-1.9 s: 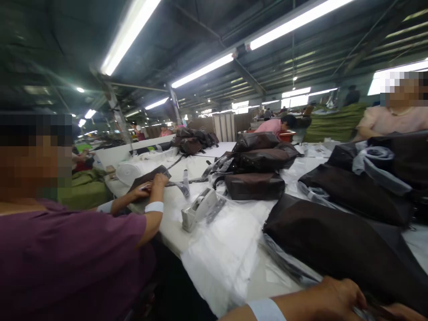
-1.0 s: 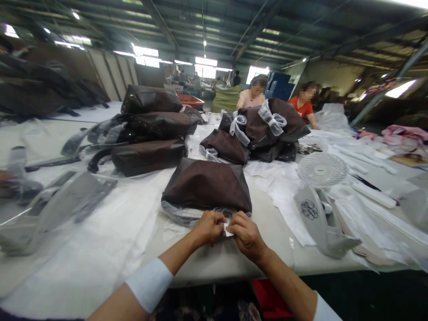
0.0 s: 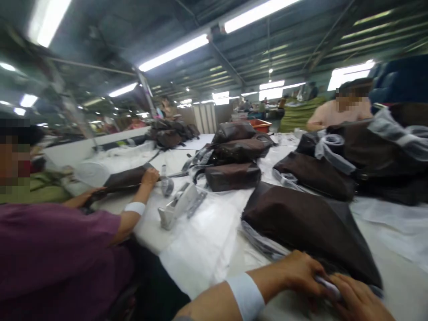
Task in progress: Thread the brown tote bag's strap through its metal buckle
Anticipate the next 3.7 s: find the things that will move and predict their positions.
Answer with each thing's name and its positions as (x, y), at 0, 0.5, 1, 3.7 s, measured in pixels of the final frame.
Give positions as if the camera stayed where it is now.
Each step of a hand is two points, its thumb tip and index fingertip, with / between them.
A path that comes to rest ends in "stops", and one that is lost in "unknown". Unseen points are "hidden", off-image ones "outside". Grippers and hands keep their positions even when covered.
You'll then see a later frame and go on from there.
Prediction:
brown tote bag with bundled wrapped strap: (308, 230) (302, 228) (296, 225) (293, 225)

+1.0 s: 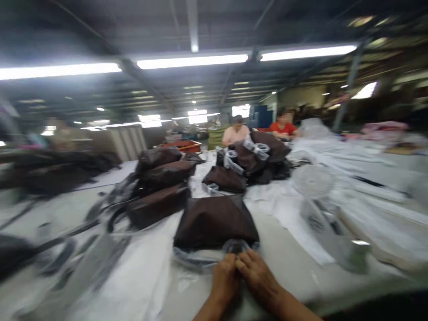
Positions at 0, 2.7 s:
right hand: (242, 270)/(234, 267) (340, 271)/(354, 293)

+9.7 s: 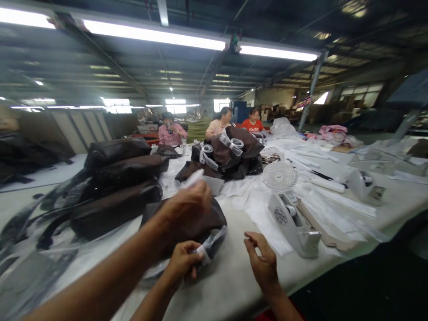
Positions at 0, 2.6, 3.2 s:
brown tote bag with bundled wrapped strap: hidden (192, 225) (180, 226)
right hand: (246, 243)/(244, 237) (203, 261)/(204, 260) (204, 254)/(204, 252)

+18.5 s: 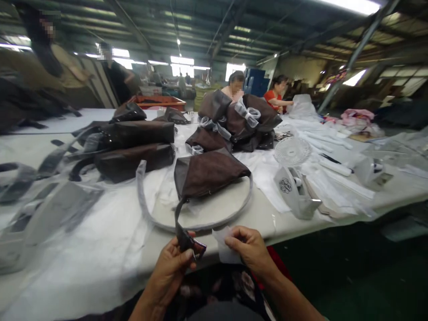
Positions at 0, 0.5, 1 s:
small white wrapping sheet: (227, 245) (227, 262) (220, 260)
left hand: (194, 249)/(191, 233) (198, 227)/(193, 223) (203, 226)/(198, 224)
right hand: (225, 238)/(228, 243) (221, 248)/(229, 256) (217, 249)/(224, 257)

